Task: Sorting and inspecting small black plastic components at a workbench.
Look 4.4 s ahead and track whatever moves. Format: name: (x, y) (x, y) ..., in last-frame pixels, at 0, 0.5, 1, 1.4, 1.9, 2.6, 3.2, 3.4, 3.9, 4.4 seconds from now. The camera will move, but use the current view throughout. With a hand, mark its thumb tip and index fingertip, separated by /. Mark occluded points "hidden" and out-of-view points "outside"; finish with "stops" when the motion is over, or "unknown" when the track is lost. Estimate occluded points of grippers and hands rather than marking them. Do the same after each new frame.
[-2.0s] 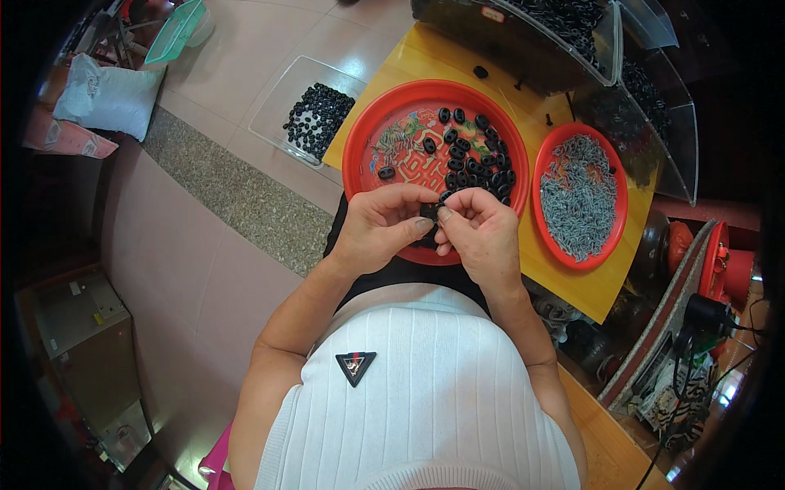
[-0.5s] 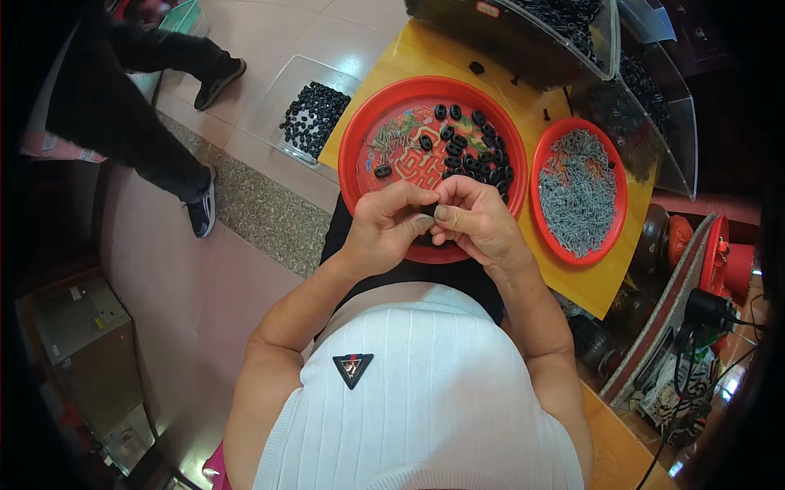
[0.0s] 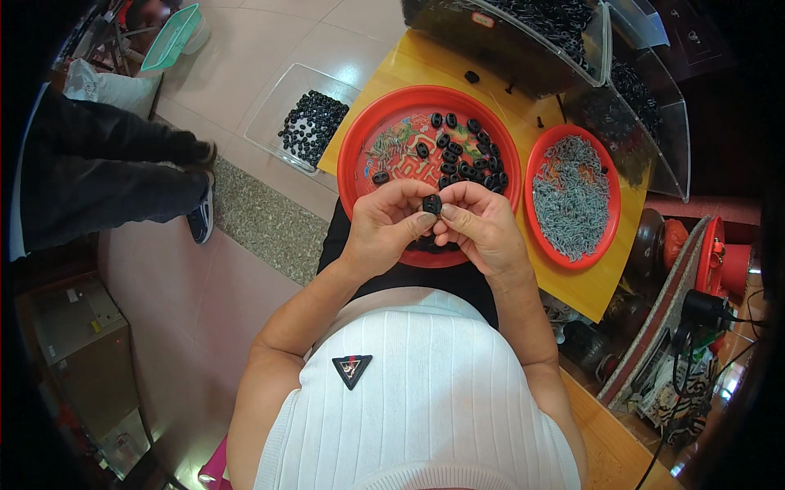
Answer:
black oval plastic cord lock: (432, 205) (433, 214) (429, 212) (425, 217) (426, 226) (423, 221) (426, 237) (422, 239) (430, 233) (421, 247)
left hand: (432, 218)/(432, 193) (435, 228)/(434, 202) (432, 228)/(430, 202) (422, 229)/(420, 206) (421, 238)/(419, 218) (422, 233)/(418, 212) (424, 249)/(423, 230) (422, 250)/(420, 231) (430, 247)/(429, 229) (412, 256)/(416, 235)
right hand: (448, 208)/(441, 198) (447, 215)/(442, 206) (444, 213)/(439, 204) (439, 216)/(429, 203) (436, 234)/(423, 208) (435, 226)/(426, 207) (435, 242)/(434, 224) (433, 244)/(431, 227) (442, 236)/(435, 225) (430, 255)/(424, 239)

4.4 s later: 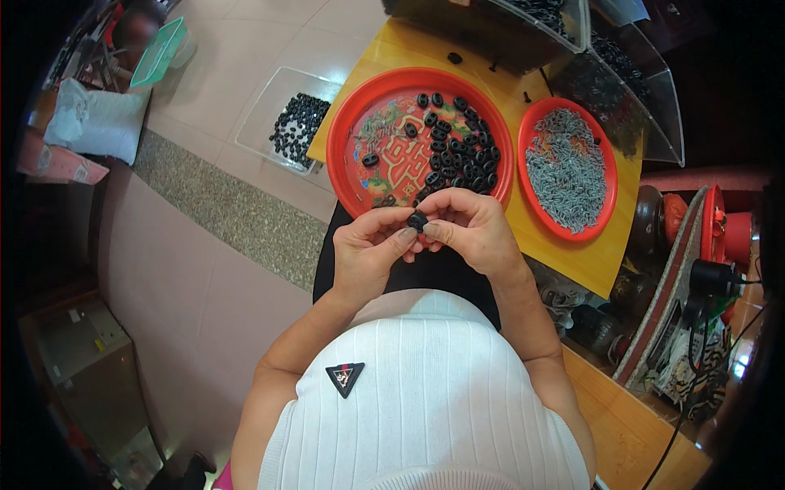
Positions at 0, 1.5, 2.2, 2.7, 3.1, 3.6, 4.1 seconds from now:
black oval plastic cord lock: (417, 222) (373, 271) stops
left hand: (409, 233)/(411, 211) (366, 272)/(369, 260) stops
right hand: (427, 229)/(419, 213) (379, 274)/(378, 271) (381, 270)/(377, 267) stops

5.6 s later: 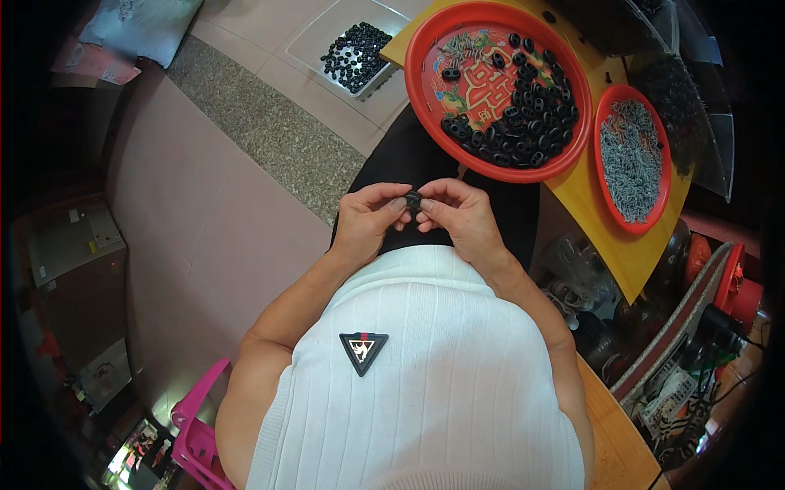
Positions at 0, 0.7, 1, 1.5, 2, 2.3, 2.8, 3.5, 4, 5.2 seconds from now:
black oval plastic cord lock: (412, 201) (551, 176) hidden hidden hidden hidden hidden hidden hidden hidden
left hand: (403, 201)/(408, 188) (409, 196)/(420, 176) (457, 177)/(482, 130) unknown
right hand: (424, 202)/(419, 193) (558, 183)/(562, 170) (732, 132)/(730, 128) (636, 135)/(635, 127) (514, 104)/(510, 99) (520, 130)/(510, 118) (491, 102)/(490, 93) (448, 112)/(446, 103) (494, 97)/(492, 91) (511, 131)/(506, 121)

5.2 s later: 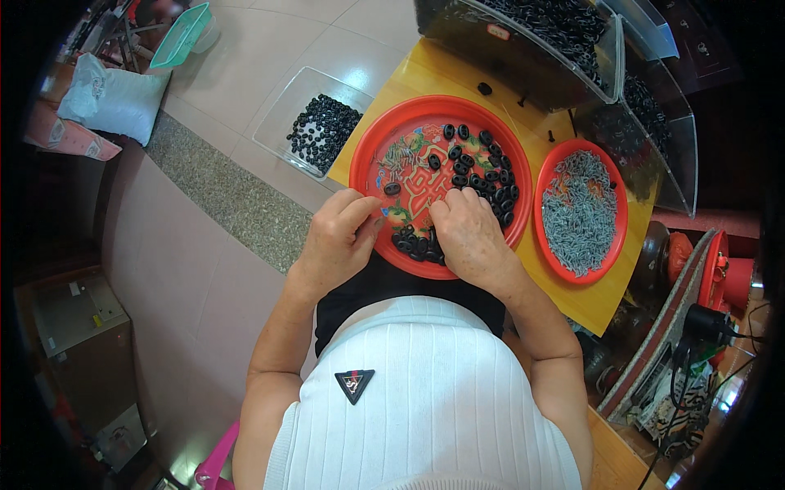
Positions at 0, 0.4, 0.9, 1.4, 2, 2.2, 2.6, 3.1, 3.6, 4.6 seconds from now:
small black plastic plunger: hidden hidden (465, 216) (450, 220) (441, 228) (444, 231) (439, 234) (439, 236) (464, 226) (458, 232)
small metal spring: hidden hidden hidden (435, 219) (434, 216) (435, 220) (434, 229) (436, 232) (442, 234) (455, 238)
left hand: (377, 219)/(379, 204) (402, 213)/(413, 202) (413, 212)/(413, 202) (433, 219)/(435, 211) (425, 230)/(431, 206) (424, 229)/(431, 207) (425, 230)/(432, 211) (429, 236)/(438, 222) (380, 194)/(392, 182) (398, 185)/(401, 172)
right hand: (451, 228)/(446, 220) (448, 229)/(446, 221) (464, 218)/(466, 214) (457, 225)/(452, 215) (446, 234)/(441, 221) (449, 234)/(445, 222) (444, 237)/(441, 230) (443, 238)/(441, 233) (468, 225)/(465, 221) (463, 231)/(457, 225)

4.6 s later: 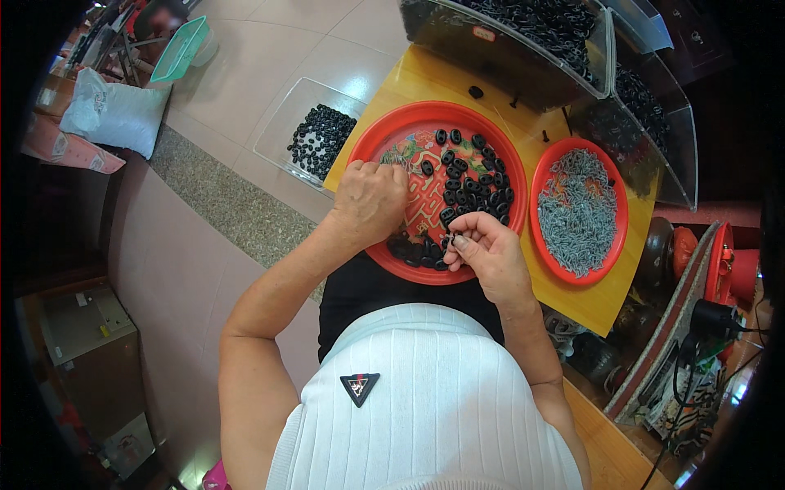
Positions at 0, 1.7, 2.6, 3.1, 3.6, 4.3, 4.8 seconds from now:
black oval plastic shell: hidden (413, 234) (406, 230) (409, 239) (420, 248) (417, 240) (421, 252)
small black plastic plunger: (453, 236) (424, 231) (436, 231) (430, 239) (429, 245) hidden hidden
left hand: (392, 193)/(395, 179) (411, 237)/(412, 226) (405, 241)/(411, 213) (409, 253)/(414, 224) (419, 260)/(421, 236) (415, 252)/(417, 229) (420, 264)/(422, 239)
right hand: (457, 236)/(451, 229) (430, 231)/(425, 222) (440, 231)/(435, 225) (431, 244)/(432, 233) (432, 249)/(429, 238) (428, 240)/(429, 232) (433, 251)/(431, 241)

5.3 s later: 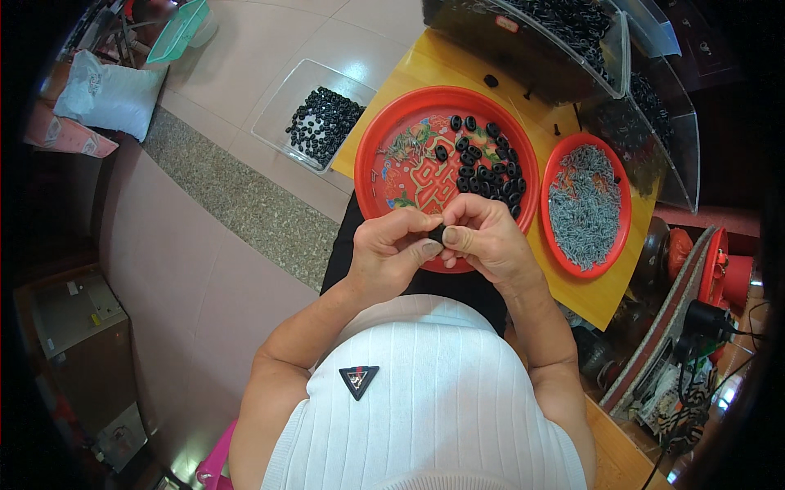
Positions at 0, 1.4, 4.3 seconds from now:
black oval plastic shell: (437, 234) (462, 246) hidden
left hand: (436, 246)/(441, 223) (460, 260)/(459, 235) (372, 206)/(377, 188)
right hand: (447, 233)/(445, 227) (483, 236)/(472, 232) unknown

